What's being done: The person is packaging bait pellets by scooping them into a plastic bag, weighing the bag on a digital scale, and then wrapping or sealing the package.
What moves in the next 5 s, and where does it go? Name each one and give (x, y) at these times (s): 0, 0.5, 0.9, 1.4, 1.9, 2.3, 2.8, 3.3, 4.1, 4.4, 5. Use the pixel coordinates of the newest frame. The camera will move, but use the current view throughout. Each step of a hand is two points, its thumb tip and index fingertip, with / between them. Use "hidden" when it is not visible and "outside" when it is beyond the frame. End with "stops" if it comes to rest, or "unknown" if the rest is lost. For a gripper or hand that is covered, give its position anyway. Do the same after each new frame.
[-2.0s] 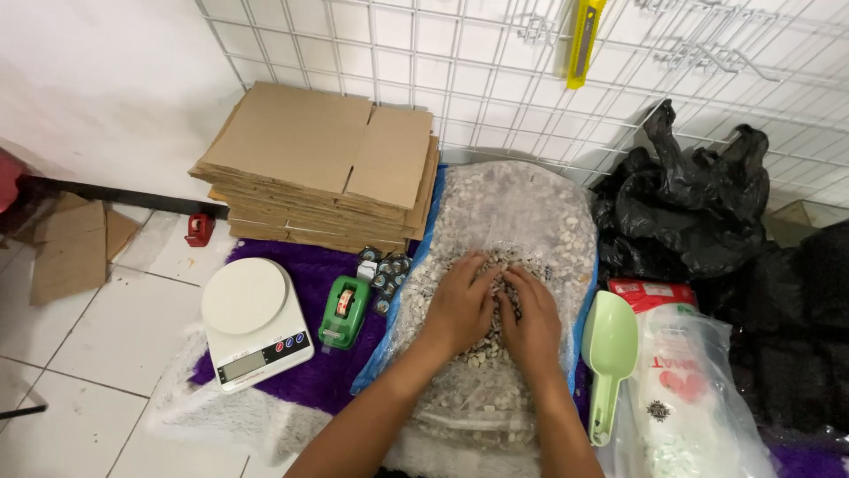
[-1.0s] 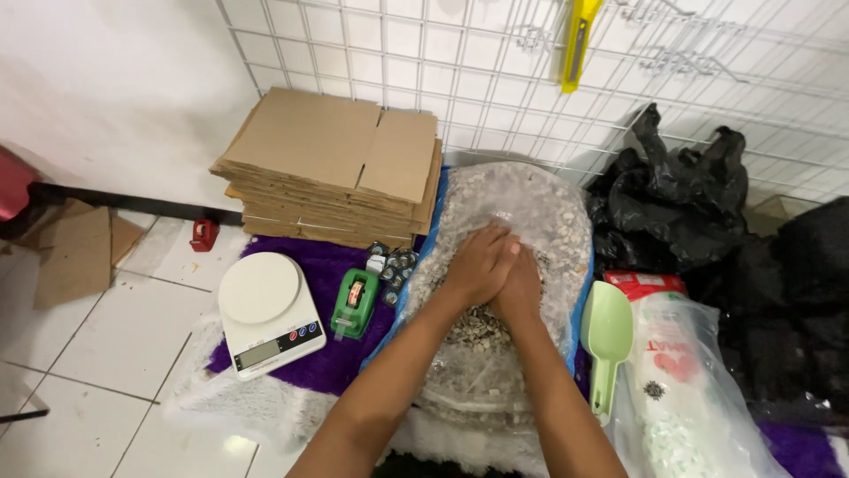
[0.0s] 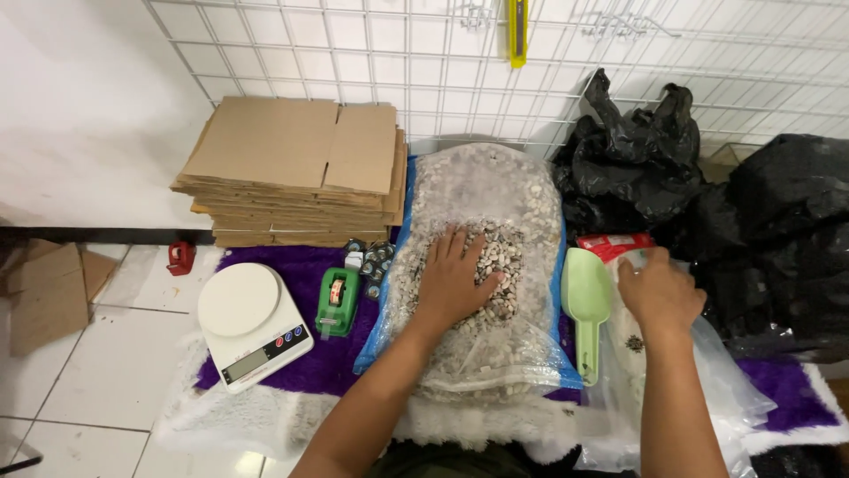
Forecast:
small clear plastic bag: (683, 343) (658, 279) (508, 179) (489, 194) (458, 212) (482, 211) (480, 234) (469, 226) (465, 251) (466, 259) (481, 263)
left hand: (502, 272)/(482, 233) (486, 263)/(483, 238) (483, 257)/(453, 218) (472, 248)/(474, 245) (461, 237)/(467, 236) (442, 226)/(453, 231) (456, 239)/(466, 222) (457, 247)/(451, 250) (440, 230)/(442, 247) (448, 224)/(460, 243) (468, 250)/(462, 249)
right hand: (625, 262)/(651, 261) (634, 226)/(640, 242) (494, 252)/(479, 225) (510, 236)/(512, 222) (506, 228)/(505, 224) (484, 252)/(491, 263) (491, 253)/(486, 251) (493, 234)/(502, 233) (498, 251)/(482, 244) (498, 251)/(487, 243) (503, 265)/(481, 239)

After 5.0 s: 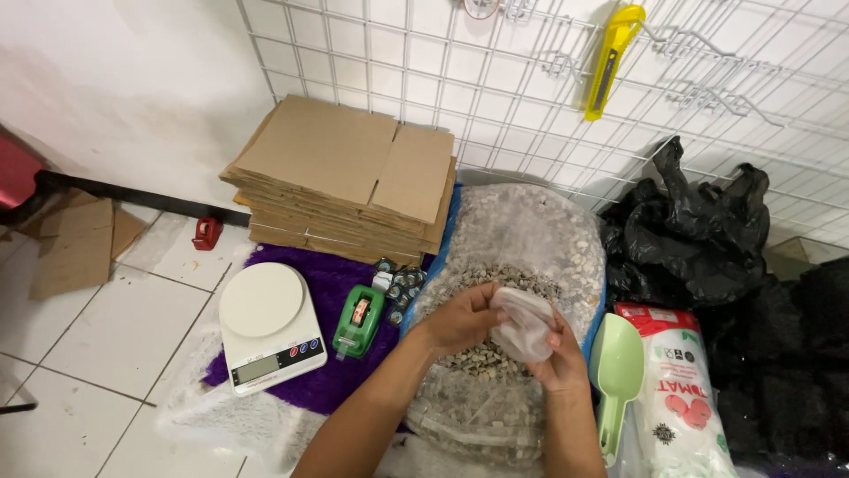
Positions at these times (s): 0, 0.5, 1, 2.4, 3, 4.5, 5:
small clear plastic bag: (523, 324) (512, 305) (511, 301) (521, 308) (529, 331) (522, 337) (512, 317)
left hand: (514, 312)/(508, 308) (507, 303)/(501, 300) (474, 294)/(476, 306) (524, 329)/(510, 266) (525, 327)/(532, 307) (534, 391)/(544, 316) (512, 330)/(529, 285)
right hand: (546, 332)/(525, 296) (515, 316)/(517, 303) (538, 302)/(541, 328) (540, 310)/(548, 310) (538, 329)/(554, 291) (529, 322)/(532, 294) (615, 374)/(617, 358)

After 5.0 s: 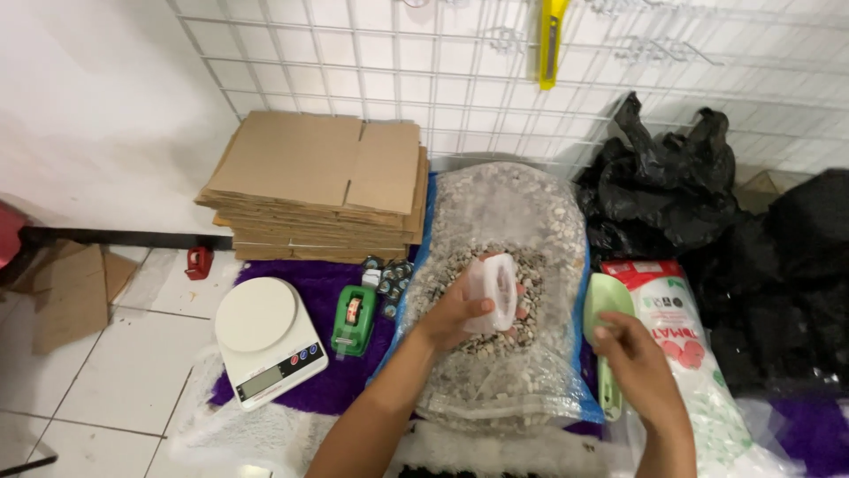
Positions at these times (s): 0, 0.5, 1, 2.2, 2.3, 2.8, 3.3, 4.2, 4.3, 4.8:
small clear plastic bag: (492, 293) (460, 263) (450, 267) (444, 268) (443, 268) (440, 266) (442, 268) (443, 269) (442, 269) (460, 273)
light green plastic scoop: (608, 325) (614, 328) (569, 363) (508, 329) (504, 318) (502, 289) (504, 268) (515, 254) (523, 258) (546, 263)
left hand: (492, 305)/(505, 260) (457, 268)/(475, 237) (442, 262)/(462, 240) (428, 258)/(456, 242) (426, 258)/(457, 242) (425, 253)/(455, 240) (428, 253)/(457, 243) (427, 253)/(461, 243) (426, 253)/(460, 241) (446, 259)/(463, 243)
right hand: (600, 332)/(601, 317) (615, 366)/(625, 371) (612, 381)/(594, 375) (513, 370)/(514, 354) (507, 354)/(507, 338) (508, 317)/(534, 292) (496, 262)/(511, 250) (520, 243)/(515, 233) (535, 246)/(527, 235) (574, 253)/(559, 240)

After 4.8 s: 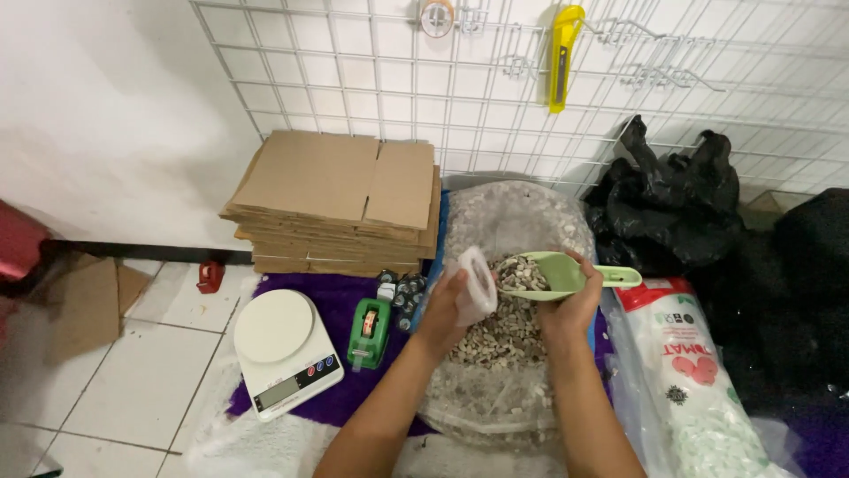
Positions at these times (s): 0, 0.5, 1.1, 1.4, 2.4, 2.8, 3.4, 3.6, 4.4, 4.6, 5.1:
small clear plastic bag: (475, 285) (475, 287) (485, 288) (487, 290) (495, 295) (492, 295) stops
left hand: (462, 271)/(477, 256) (471, 267)/(482, 258) (473, 269)/(488, 275) (473, 267)/(492, 267) (490, 284)/(498, 270) (491, 275)/(504, 271) (479, 276)/(501, 276) (481, 274)/(493, 275) (483, 274)/(497, 276) stops
right hand: (584, 266)/(569, 254) (590, 250)/(573, 241) (592, 245)/(572, 238) (594, 247)/(572, 238) (598, 248)/(576, 239) (593, 244)/(573, 238) (597, 248)/(575, 241) stops

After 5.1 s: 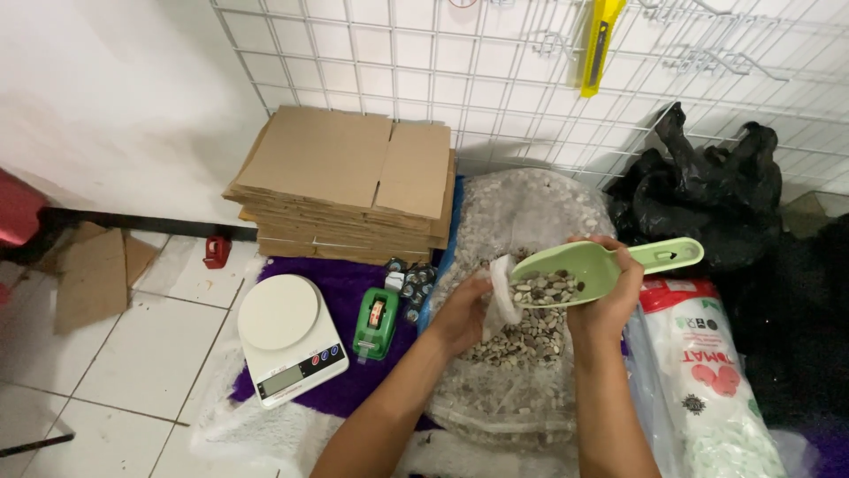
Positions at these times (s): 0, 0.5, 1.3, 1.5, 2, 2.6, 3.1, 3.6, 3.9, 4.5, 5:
small clear plastic bag: (500, 295) (502, 297) (501, 302) (500, 300) (500, 301) (489, 299) (495, 295) (489, 292) (482, 284) (477, 290) (484, 287)
light green plastic scoop: (585, 271) (585, 270) (585, 266) (586, 266) (583, 268) (577, 270) (577, 268) (592, 270) (567, 279) (550, 272) (560, 278)
left hand: (496, 275)/(511, 269) (499, 277)/(512, 267) (496, 276)/(513, 269) (494, 269)/(515, 265) (494, 270)/(510, 266) (499, 273)/(510, 269) (495, 266)/(513, 272) (480, 263)/(499, 277) (478, 266)/(489, 262) (478, 262)/(491, 258) (487, 267)/(495, 262)
right hand: (624, 253)/(597, 242) (620, 251)/(594, 243) (616, 243)/(591, 238) (612, 244)/(588, 237) (612, 247)/(585, 239) (609, 249)/(583, 240) (606, 251)/(582, 240) (617, 250)/(611, 247) (558, 261)/(544, 257) (566, 253)/(575, 290) (512, 301)/(516, 301)

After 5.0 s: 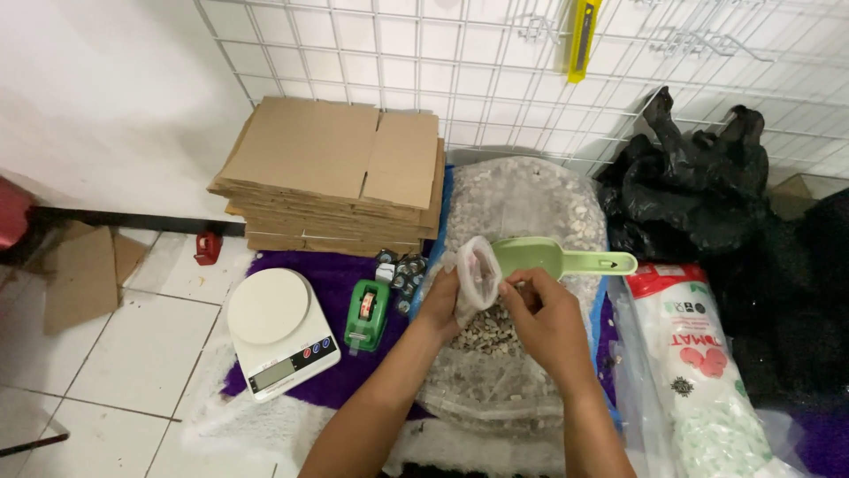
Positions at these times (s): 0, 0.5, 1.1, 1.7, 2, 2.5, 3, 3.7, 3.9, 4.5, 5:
small clear plastic bag: (476, 278) (481, 279) (474, 278) (502, 274) (529, 277) (520, 288) (519, 299) (518, 304) (516, 305) (506, 306) (427, 290)
left hand: (478, 257)/(486, 252) (483, 260)/(494, 255) (495, 267)/(505, 250) (486, 266)/(495, 254) (507, 280)/(502, 264) (507, 278)/(508, 276) (352, 351)/(350, 329) (346, 359)/(315, 345) (348, 362)/(313, 347) (349, 362)/(321, 343) (352, 364)/(326, 341)
right hand: (503, 290)/(507, 290) (498, 275)/(501, 275) (493, 297)/(494, 286) (508, 283)/(510, 282) (547, 282)/(536, 268) (489, 305)/(513, 270) (504, 312)/(507, 291) (497, 322)/(498, 301) (493, 321)/(493, 301) (472, 329)/(471, 308) (412, 308)/(414, 290)

